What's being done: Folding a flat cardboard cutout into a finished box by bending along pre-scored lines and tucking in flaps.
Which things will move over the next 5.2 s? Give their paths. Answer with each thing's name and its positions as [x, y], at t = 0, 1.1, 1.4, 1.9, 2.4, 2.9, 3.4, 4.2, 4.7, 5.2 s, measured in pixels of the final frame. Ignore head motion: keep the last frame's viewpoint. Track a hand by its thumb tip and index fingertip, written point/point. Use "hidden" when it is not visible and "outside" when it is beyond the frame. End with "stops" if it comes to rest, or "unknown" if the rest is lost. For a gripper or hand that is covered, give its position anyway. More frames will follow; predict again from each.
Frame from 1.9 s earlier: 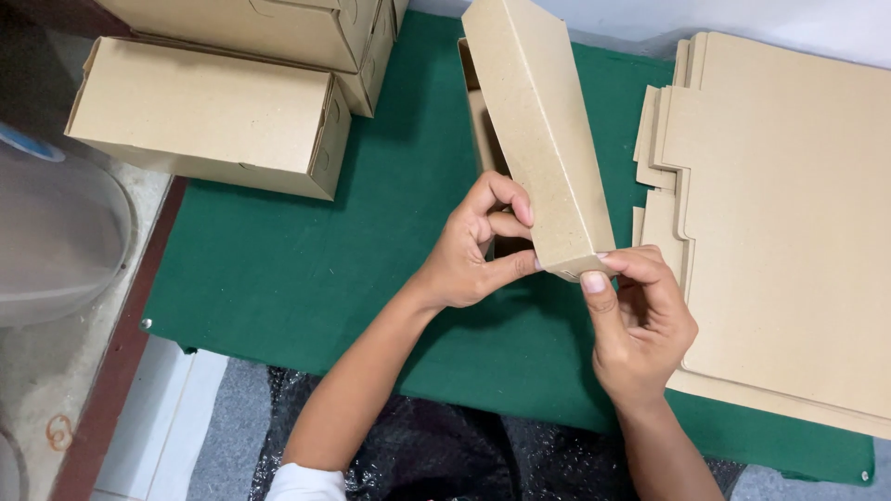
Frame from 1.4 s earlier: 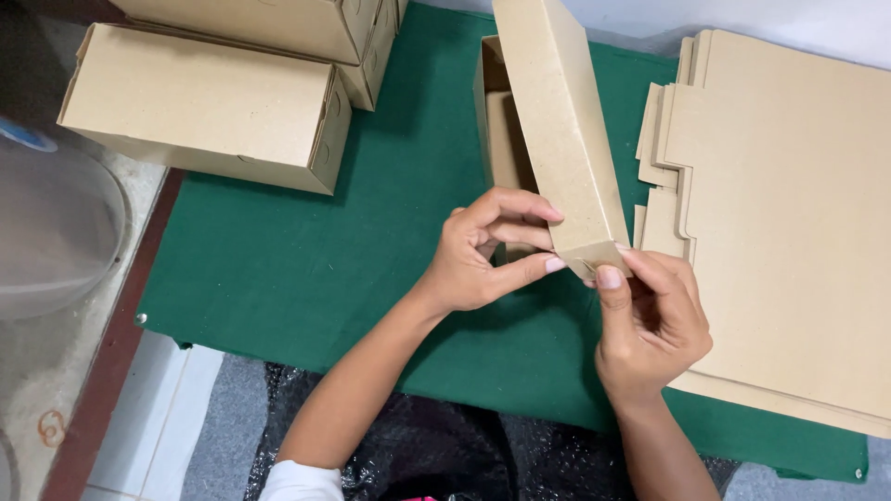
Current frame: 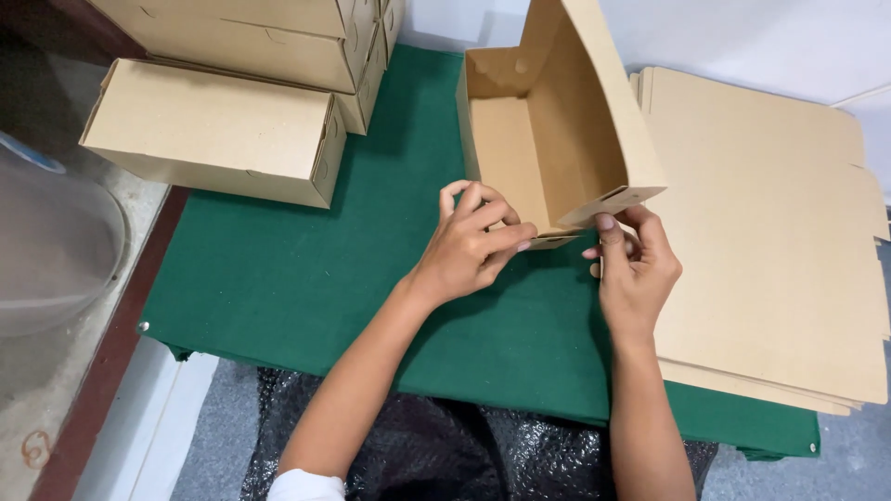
brown cardboard box with hinged lid: [550, 132] [512, 138] [518, 139] [526, 182] [524, 220] [525, 225] [520, 226] [518, 221] [502, 221] [530, 207]
left hand: [526, 236]/[534, 237] [528, 242]/[549, 238] [538, 244]/[522, 232] [504, 254]/[501, 236] [390, 174]/[425, 144] [414, 187]/[425, 175] [417, 207]/[421, 186] [419, 222]/[419, 185] [420, 221]/[407, 168] [597, 316]/[587, 306]
right hand: [610, 218]/[612, 208] [571, 223]/[580, 199] [575, 228]/[583, 200] [608, 231]/[612, 210] [649, 235]/[625, 208] [627, 254]/[610, 224] [440, 231]/[437, 179] [448, 207]/[416, 179] [586, 264]/[584, 207] [614, 283]/[628, 236]

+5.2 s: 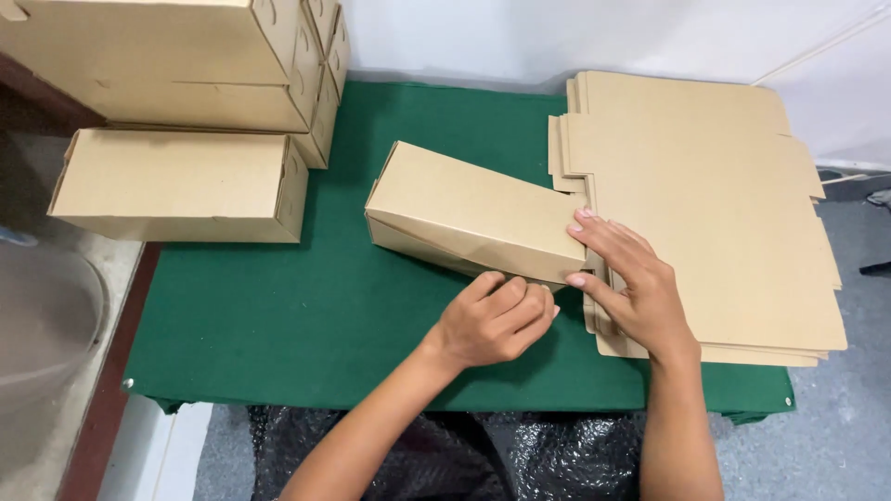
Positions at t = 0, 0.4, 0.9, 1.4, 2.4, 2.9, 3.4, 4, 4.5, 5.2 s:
brown cardboard box with hinged lid: [476, 216] [476, 202] [471, 197] [473, 192] [481, 193] [481, 191] stops
left hand: [552, 308]/[543, 301] [539, 291]/[540, 286] [522, 290]/[538, 288] [516, 298]/[539, 288] [521, 302]/[545, 287] [527, 311]/[543, 287] [521, 326]/[540, 294] [522, 329]/[541, 302] [519, 323]/[541, 296] [499, 298]/[524, 275]
right hand: [564, 275]/[569, 230] [555, 266]/[563, 223] [544, 265]/[561, 226] [537, 265]/[563, 228] [562, 249]/[565, 251] [560, 249]/[566, 254] [562, 251]/[559, 253] [561, 253]/[555, 248] [547, 267]/[560, 246] [541, 269]/[553, 248]

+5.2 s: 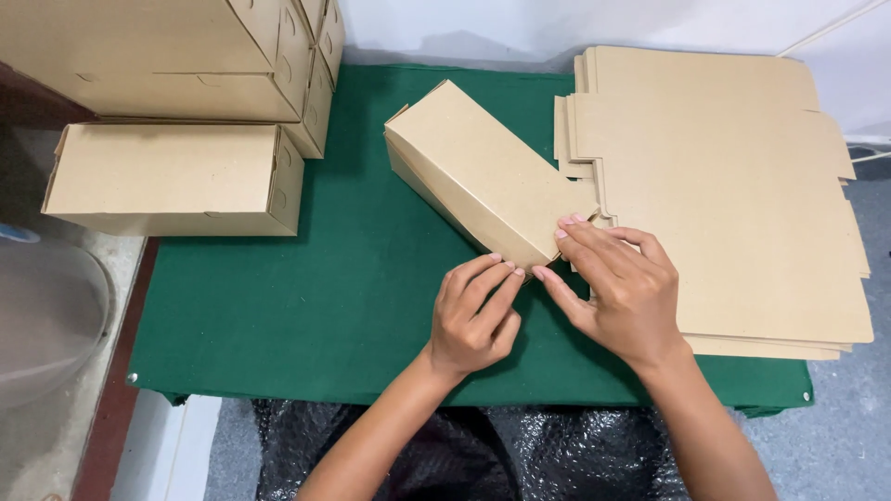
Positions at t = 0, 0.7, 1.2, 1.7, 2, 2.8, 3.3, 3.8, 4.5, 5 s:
brown cardboard box with hinged lid: [483, 178] [484, 171] [490, 171] [484, 197] [475, 193] [463, 186] [460, 187] [467, 171] stops
left hand: [498, 295]/[523, 271] [501, 303]/[522, 264] [512, 273]/[532, 249] [427, 223]/[417, 186] [431, 227]/[412, 196] [423, 229]/[383, 159] [419, 242]/[359, 139] [419, 227]/[401, 179] [431, 221]/[433, 208] [427, 223]/[341, 139]
right hand: [542, 264]/[554, 241] [527, 258]/[529, 228] [518, 281]/[543, 229] [561, 263]/[557, 235] [569, 254]/[565, 220] [533, 233]/[548, 199] [512, 236]/[496, 164] [477, 208]/[471, 193] [451, 213]/[444, 204] [519, 210]/[580, 106]

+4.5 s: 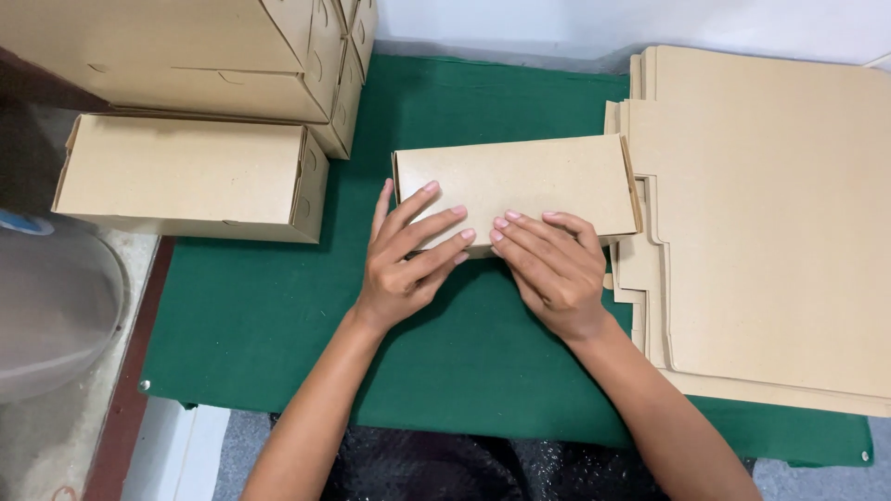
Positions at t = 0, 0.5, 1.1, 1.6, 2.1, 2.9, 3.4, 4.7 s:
brown cardboard box with hinged lid: [515, 193] [515, 194] [509, 194] [516, 190] [498, 200] [487, 183] [483, 183] [469, 185]
left hand: [470, 250]/[474, 237] [464, 250]/[375, 154] [462, 244]/[373, 155] [458, 252]/[428, 186] [502, 329]/[510, 282] [474, 237]/[475, 229] [454, 225]/[455, 212] [468, 226]/[487, 238]
right hand: [494, 244]/[488, 236] [570, 243]/[653, 130] [547, 251]/[581, 162] [557, 238]/[568, 184] [573, 200]/[554, 182] [550, 258]/[522, 240] [526, 231]/[524, 214] [508, 231]/[509, 233]

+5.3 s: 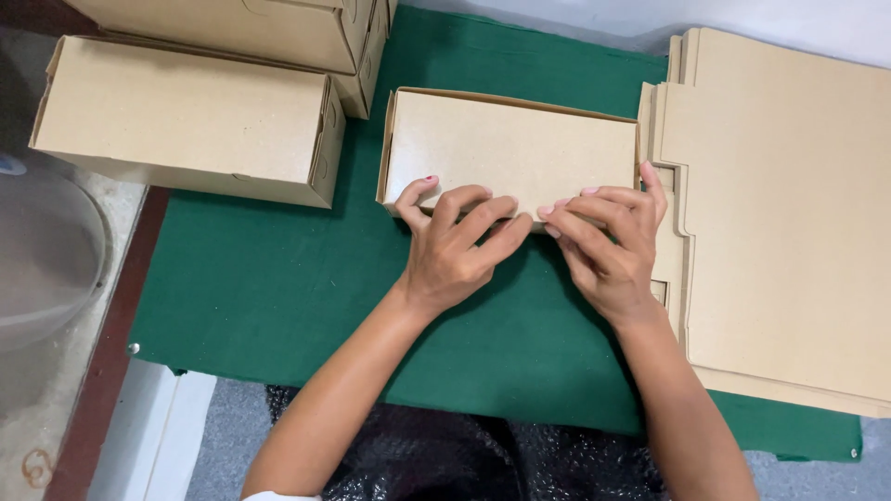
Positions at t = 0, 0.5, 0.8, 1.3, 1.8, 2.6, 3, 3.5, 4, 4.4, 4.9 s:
brown cardboard box with hinged lid: [511, 157] [531, 164] [547, 154] [576, 133] [557, 124] [543, 130] [536, 129] [547, 122] [523, 103] [588, 161] [561, 172]
left hand: [509, 209]/[525, 220] [412, 181]/[370, 129] [452, 205]/[416, 128] [500, 223]/[521, 203] [517, 230]/[536, 228] [521, 224]/[533, 222] [504, 227]/[530, 218] [492, 221]/[456, 127] [490, 223]/[437, 144] [520, 220]/[560, 225] [532, 223]/[542, 210]
right hand: [546, 216]/[547, 211] [588, 194]/[659, 152] [618, 193]/[680, 138] [630, 190]/[626, 163] [556, 231]/[557, 212] [551, 237]/[601, 157] [542, 235]/[593, 150] [542, 238]/[613, 146] [553, 245]/[556, 211] [737, 188]/[795, 156] [601, 209]/[604, 194]

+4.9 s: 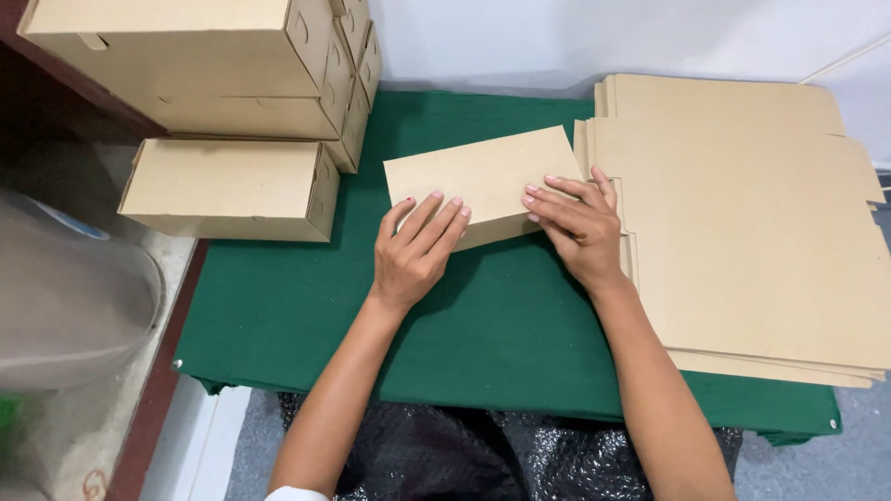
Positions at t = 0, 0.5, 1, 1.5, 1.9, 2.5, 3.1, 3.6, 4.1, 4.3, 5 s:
brown cardboard box with hinged lid: [484, 186] [478, 187] [491, 192] [486, 175] [497, 177] [491, 194] [486, 193] [490, 196] [479, 248] [476, 234] [485, 239]
left hand: [465, 225]/[470, 214] [451, 223]/[467, 212] [379, 198]/[398, 186] [400, 201]/[388, 179] [416, 214]/[401, 185] [411, 203]/[384, 189] [451, 229]/[454, 225] [397, 215]/[394, 169] [390, 206]/[395, 198] [418, 245]/[409, 187] [446, 262]/[416, 184]
right hand: [528, 214]/[524, 200] [508, 212]/[498, 208] [567, 183]/[579, 171] [582, 179]/[584, 187] [589, 194]/[596, 193] [581, 198]/[592, 220] [512, 226]/[511, 226] [594, 180]/[588, 159] [574, 190]/[583, 176] [505, 257]/[519, 176] [534, 298]/[539, 177]

